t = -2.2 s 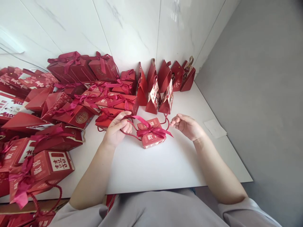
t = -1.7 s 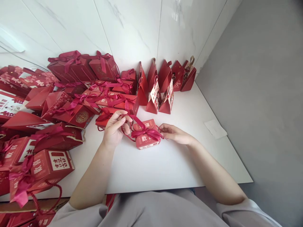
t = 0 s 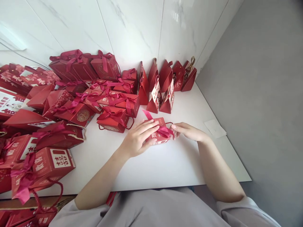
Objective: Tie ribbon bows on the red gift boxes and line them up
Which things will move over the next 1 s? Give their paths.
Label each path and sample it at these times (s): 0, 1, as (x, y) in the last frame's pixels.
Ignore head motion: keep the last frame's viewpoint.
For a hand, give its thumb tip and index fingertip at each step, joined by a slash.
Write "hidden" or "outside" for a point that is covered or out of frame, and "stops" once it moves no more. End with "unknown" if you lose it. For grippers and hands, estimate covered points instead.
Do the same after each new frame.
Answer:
red gift box with ribbon bow: (158, 131) (157, 121)
left hand: (155, 138)/(161, 126) (141, 127)/(149, 121)
right hand: (171, 126)/(171, 137) (183, 108)/(179, 119)

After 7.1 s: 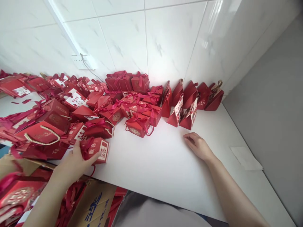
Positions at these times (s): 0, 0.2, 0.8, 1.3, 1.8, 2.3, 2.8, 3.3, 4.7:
red gift box with ribbon bow: (95, 150) (112, 157) (117, 143) (122, 144) (140, 155) (175, 136) (177, 134) (177, 129) (173, 143)
red triangular gift box: (176, 113) (176, 113) (176, 113) (180, 103) stops
red triangular gift box: (189, 116) (189, 116) (191, 107) (192, 103) stops
left hand: (102, 153)/(82, 140) (113, 162)/(106, 139) (116, 149)/(108, 133) (121, 153)/(118, 132) (132, 169)/(142, 138) (172, 144)/(170, 119) (165, 125)/(163, 121) (166, 130)/(165, 127) (171, 141)/(171, 142)
right hand: (186, 139)/(184, 138) (186, 138)/(184, 137) (177, 118)/(191, 103) (185, 111)/(205, 100) (183, 111)/(204, 105) (191, 119)/(191, 113) (192, 139)/(193, 133) (187, 142)/(184, 135) (182, 141)/(180, 142)

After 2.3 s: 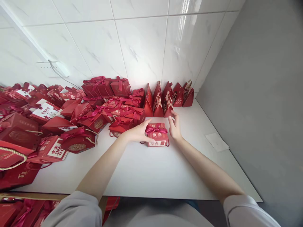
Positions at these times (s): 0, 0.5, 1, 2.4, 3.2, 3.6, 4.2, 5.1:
red gift box with ribbon bow: (157, 134) (158, 133) (158, 128) (155, 141) (156, 144) (156, 145) (157, 144) (158, 136)
left hand: (155, 143)/(152, 119) (147, 126)/(146, 123) (149, 131)/(148, 128) (154, 140)/(154, 141) (156, 144)/(156, 145) (156, 145)/(156, 145) (146, 155)/(133, 155) (155, 139)/(152, 136)
right hand: (170, 117)/(170, 112) (171, 135)/(172, 129) (168, 138)/(165, 133) (163, 138)/(161, 139) (163, 139)/(167, 148) (163, 137)/(166, 145) (162, 140)/(165, 146) (166, 134)/(168, 140)

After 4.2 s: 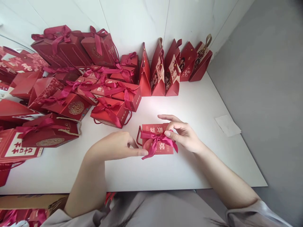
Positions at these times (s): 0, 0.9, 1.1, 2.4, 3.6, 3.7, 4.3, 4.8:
red gift box with ribbon bow: (158, 139) (160, 127) (159, 127) (157, 132) (159, 134) (159, 134) (157, 133) (156, 132)
left hand: (144, 153)/(126, 154) (155, 130)/(151, 126) (153, 130)/(147, 132) (146, 133)/(130, 135) (155, 133)/(158, 133) (154, 134)/(157, 133) (146, 125)/(150, 119) (148, 129)/(147, 126)
right hand: (165, 133)/(169, 139) (171, 123)/(173, 131) (171, 124)/(173, 131) (169, 128)/(173, 134) (169, 128)/(173, 135) (169, 127)/(172, 134) (182, 116)/(177, 126) (173, 141)/(175, 144)

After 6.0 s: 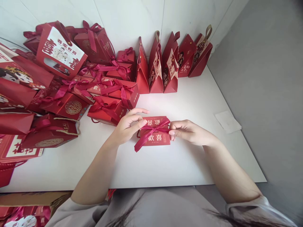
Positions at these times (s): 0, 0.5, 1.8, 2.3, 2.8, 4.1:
red gift box with ribbon bow: (155, 131) (154, 130) (152, 130) (153, 127) (154, 118) (151, 106)
left hand: (146, 121)/(139, 131) (144, 120)/(137, 130) (147, 127)/(143, 124) (148, 144)/(151, 118) unknown
right hand: (169, 132)/(172, 139) (176, 121)/(172, 126) (163, 123)/(166, 132) (171, 134)/(162, 113) (160, 128)/(164, 101) (161, 122)/(159, 107)

